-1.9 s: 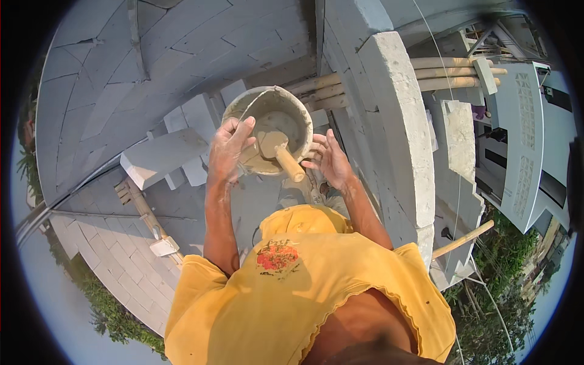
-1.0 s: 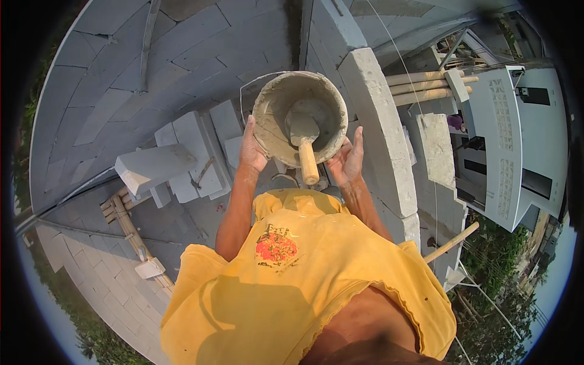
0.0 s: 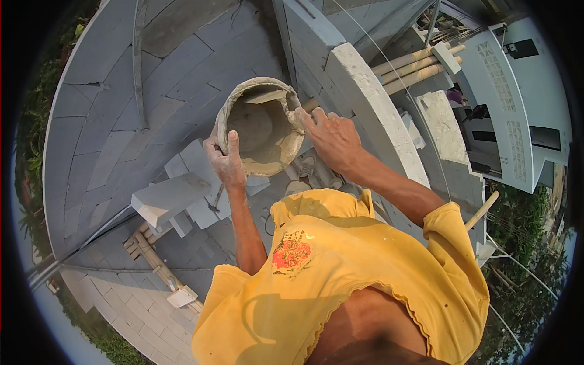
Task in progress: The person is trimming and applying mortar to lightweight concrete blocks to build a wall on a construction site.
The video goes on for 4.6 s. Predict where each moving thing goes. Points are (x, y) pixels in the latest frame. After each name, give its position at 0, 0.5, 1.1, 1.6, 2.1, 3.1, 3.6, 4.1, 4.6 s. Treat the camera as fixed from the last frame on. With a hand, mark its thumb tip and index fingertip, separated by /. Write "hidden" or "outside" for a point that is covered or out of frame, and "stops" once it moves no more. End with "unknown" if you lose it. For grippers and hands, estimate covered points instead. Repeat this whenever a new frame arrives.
mortar bucket with wire handle: (261, 126) (271, 117) (296, 133) (293, 102) (262, 82) (231, 196) (235, 173) (247, 104) (265, 70)
trowel with wooden handle: (288, 106) (302, 100) (320, 156) (320, 127) (318, 2) (329, 27) (347, 52) (292, 98) (296, 92)
left hand: (231, 131)/(226, 139) (241, 121)/(233, 125) (264, 136)/(255, 141) (249, 106)/(251, 113) (230, 95)/(231, 105) (219, 211)/(226, 211) (218, 185)/(223, 190) (222, 103)/(216, 106) (241, 69)/(231, 73)
right hand: (312, 142)/(305, 118) (326, 136)/(318, 115) (345, 176)/(341, 165) (349, 145)/(344, 145) (324, 17)/(328, 19) (332, 59)/(341, 45) (353, 84)/(362, 68) (311, 120)/(314, 106) (322, 102)/(314, 105)

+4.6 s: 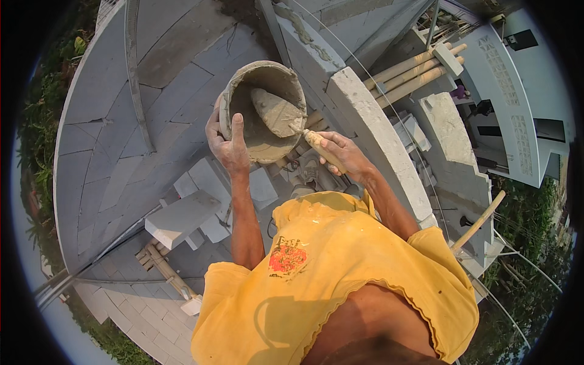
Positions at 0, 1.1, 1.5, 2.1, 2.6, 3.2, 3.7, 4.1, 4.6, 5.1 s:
mortar bucket with wire handle: (263, 112) (264, 145) (276, 138) (336, 156) (335, 154) (292, 159) (296, 156) (300, 152) (320, 148) (289, 130)
trowel with wooden handle: (296, 128) (377, 114) (388, 130) (349, 166) (371, 177) (399, 147) (375, 116) (379, 136) (334, 163) (344, 85)
left hand: (238, 116)/(230, 116) (231, 149)/(230, 148) (238, 141)/(237, 139) (319, 160)/(305, 159) (294, 152)/(291, 152) (257, 160)/(254, 162) (259, 157)/(257, 155) (268, 150)/(262, 144) (302, 148)/(290, 142) (250, 136)/(252, 138)
right hand: (321, 139)/(314, 139) (374, 148)/(383, 135) (381, 161)/(392, 149) (357, 180)/(362, 162) (395, 198)/(384, 187) (397, 176)/(406, 164) (374, 144)/(383, 131) (381, 173)/(391, 157) (346, 179)/(348, 178) (355, 110)/(355, 108)

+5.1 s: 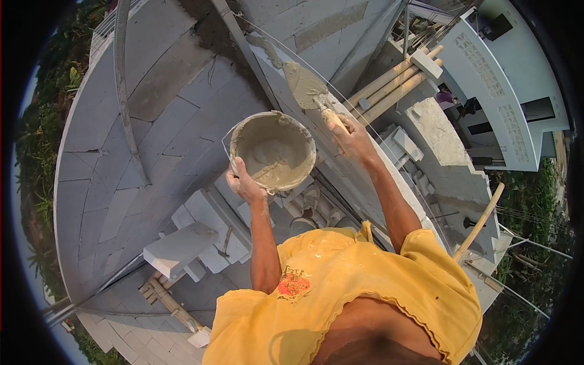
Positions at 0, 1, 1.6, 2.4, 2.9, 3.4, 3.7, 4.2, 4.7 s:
mortar bucket with wire handle: (272, 151) (267, 162) (282, 159) (305, 165) (294, 162) (285, 176) (275, 202) (265, 245) (260, 258)
trowel with wooden handle: (318, 102) (324, 92) (300, 147) (321, 183) (369, 182) (395, 176) (398, 179) (310, 229) (280, 251)
left hand: (235, 160)/(238, 163) (232, 166)/(233, 166) (244, 162)/(241, 160) (281, 161)/(274, 161) (254, 162)/(255, 163) (248, 180)/(247, 178) (253, 206)/(243, 205) (246, 261)/(251, 264) (248, 281)/(254, 284)
right hand: (331, 124)/(332, 122) (328, 125)/(337, 108) (317, 177)/(314, 159) (338, 195)/(337, 184) (393, 209)/(388, 199) (395, 209)/(404, 194) (398, 210)/(405, 198) (337, 242)/(333, 227) (309, 253)/(295, 241)

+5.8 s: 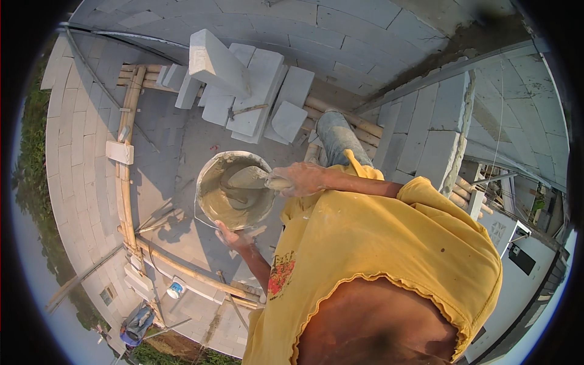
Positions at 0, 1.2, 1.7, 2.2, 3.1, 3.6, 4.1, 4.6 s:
mortar bucket with wire handle: (236, 190) (277, 137) (282, 130) (292, 114) (288, 117) stops
trowel with wooden handle: (264, 179) (293, 104) (293, 93) (307, 100) (300, 117) stops
large lightweight concrete block: (217, 64) (217, 64) (217, 64) (217, 64) (217, 64) (209, 84) (219, 114) (247, 103)
left hand: (224, 221)/(217, 219) (251, 147)/(250, 150) (258, 140)/(255, 143) (271, 129)/(271, 131) (237, 106)/(214, 113) (224, 104)/(218, 113) (192, 187)/(185, 176) (243, 183)/(243, 184)
right hand: (284, 193)/(272, 177) (314, 112)/(307, 104) (311, 98)/(305, 91) (306, 85)/(313, 95) (261, 61)/(259, 54) (235, 57)/(229, 65) (239, 74)/(244, 79) (253, 37)/(255, 38)

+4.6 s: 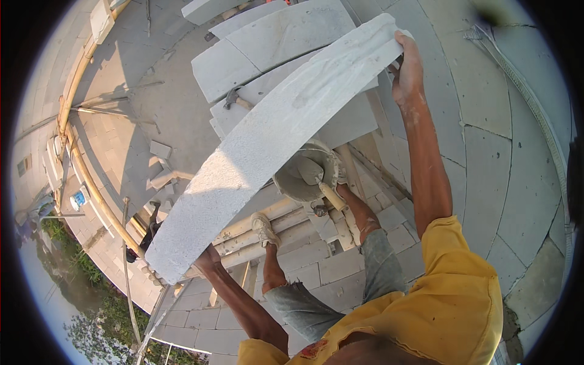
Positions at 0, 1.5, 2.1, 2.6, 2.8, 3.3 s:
mortar bucket with wire handle: (306, 172) (306, 172) (306, 172) (306, 172) (305, 171) (264, 230)
trowel with wooden handle: (318, 181) (318, 181) (318, 181) (318, 181) (317, 182) (293, 201)
large lightweight concrete block: (269, 137) (303, 43) (350, 50) stops
left hand: (183, 237)/(182, 224) (228, 298)/(234, 287) (292, 297)/(280, 293) (278, 179)/(252, 168) (294, 167)/(276, 160) (253, 228)/(250, 231)
right hand: (401, 33)/(393, 32) (227, 12)/outside unknown

